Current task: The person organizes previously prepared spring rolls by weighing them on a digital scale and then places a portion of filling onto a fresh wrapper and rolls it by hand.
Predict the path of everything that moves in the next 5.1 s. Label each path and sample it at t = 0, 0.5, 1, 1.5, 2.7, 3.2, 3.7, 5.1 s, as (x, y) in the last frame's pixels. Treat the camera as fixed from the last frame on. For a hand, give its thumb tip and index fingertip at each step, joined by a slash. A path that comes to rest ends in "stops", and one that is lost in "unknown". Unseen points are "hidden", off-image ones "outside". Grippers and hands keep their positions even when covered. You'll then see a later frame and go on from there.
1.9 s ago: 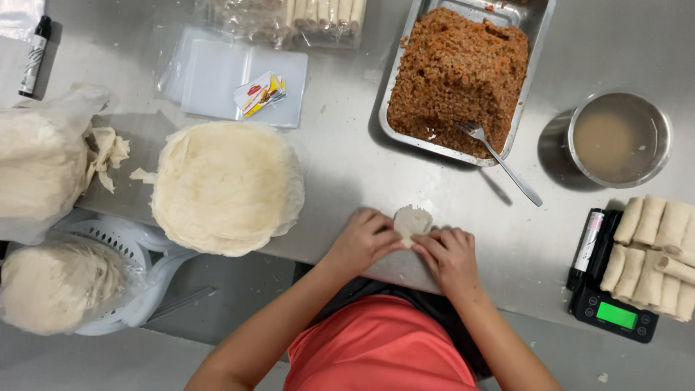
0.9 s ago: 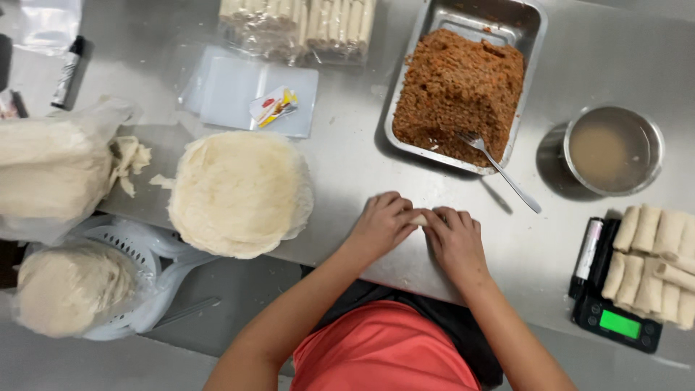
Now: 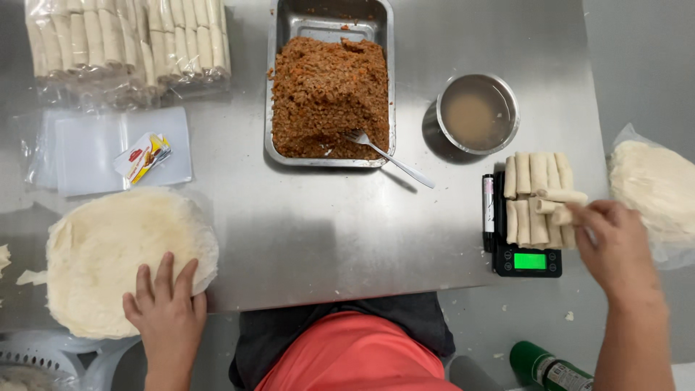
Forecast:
thin translucent spring roll wrapper: hidden (206, 259) (307, 228) (313, 229) (320, 232) (313, 229) (312, 238) (327, 249)
round pale pastry wrapper: (128, 262) (202, 258) (303, 231) (309, 229) (317, 230) (310, 228) (309, 236) (307, 249)
left hand: (192, 288)/(192, 265) (117, 257)/(108, 251) (312, 297)/(315, 289) (342, 265)/(344, 257) (355, 264)/(357, 244) (347, 261)/(355, 244) (353, 276)/(348, 248) (339, 240)/(335, 235)
right hand: (574, 222)/(569, 205) (553, 229)/(555, 222) (385, 244)/(368, 234) (360, 258)/(363, 231) (360, 262)/(368, 246) (360, 257)/(364, 233) (352, 261)/(357, 238) (354, 239)/(352, 237)

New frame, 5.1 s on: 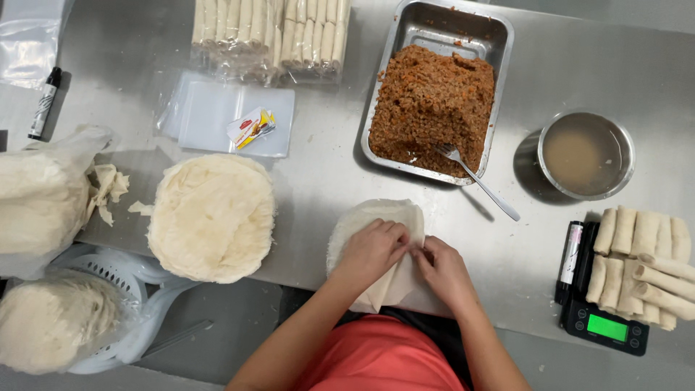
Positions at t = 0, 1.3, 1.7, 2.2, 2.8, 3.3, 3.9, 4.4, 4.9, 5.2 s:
thin translucent spring roll wrapper: (389, 255) (395, 269) (401, 261) (479, 287) (414, 239) (400, 219) (403, 219) (412, 226) (402, 227) (399, 225)
round pale pastry wrapper: (369, 250) (367, 261) (365, 256) (229, 215) (223, 218) stops
metal fork: (479, 181) (479, 181) (479, 181) (479, 181) (484, 169) (456, 227) (425, 238) (482, 184) (484, 201) (484, 201)
left hand: (405, 250)/(402, 244) (399, 239)/(407, 219) (388, 230)/(375, 223) (186, 197)/(170, 190) (374, 257)/(381, 247) (373, 231)/(376, 226) (388, 264)/(384, 259) (394, 227)/(388, 222) (370, 250)/(371, 246) (357, 249)/(364, 234)
right hand: (415, 252)/(413, 250) (419, 241)/(417, 219) (426, 232)/(420, 236) (508, 262)/(498, 265) (527, 204)/(504, 182) (493, 262)/(470, 232) (447, 256)/(435, 242) (469, 209)/(458, 197) (404, 255)/(402, 247) (378, 246)/(372, 239)

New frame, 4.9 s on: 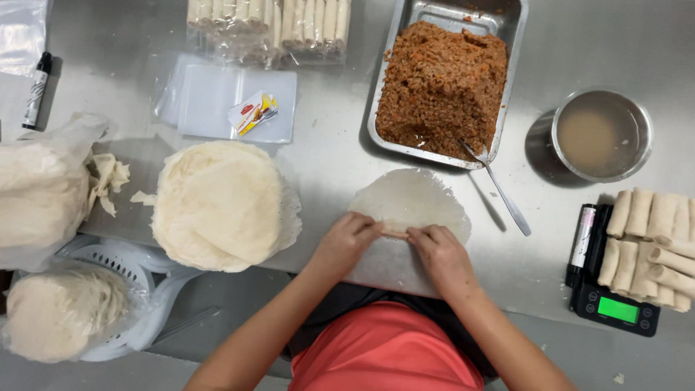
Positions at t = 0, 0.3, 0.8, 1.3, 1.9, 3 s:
thin translucent spring roll wrapper: (409, 211) (407, 209) (430, 214) (414, 209) (411, 247) (413, 238)
left hand: (378, 234)/(378, 231) (364, 234)/(371, 219) (414, 238)/(425, 236) (415, 240)/(420, 230) (403, 276)/(413, 270) (406, 261)/(402, 251)
right hand: (412, 239)/(409, 231) (385, 230)/(379, 224) (452, 248)/(457, 243) (433, 246)/(445, 201) (461, 268)/(479, 206) (415, 265)/(414, 255)

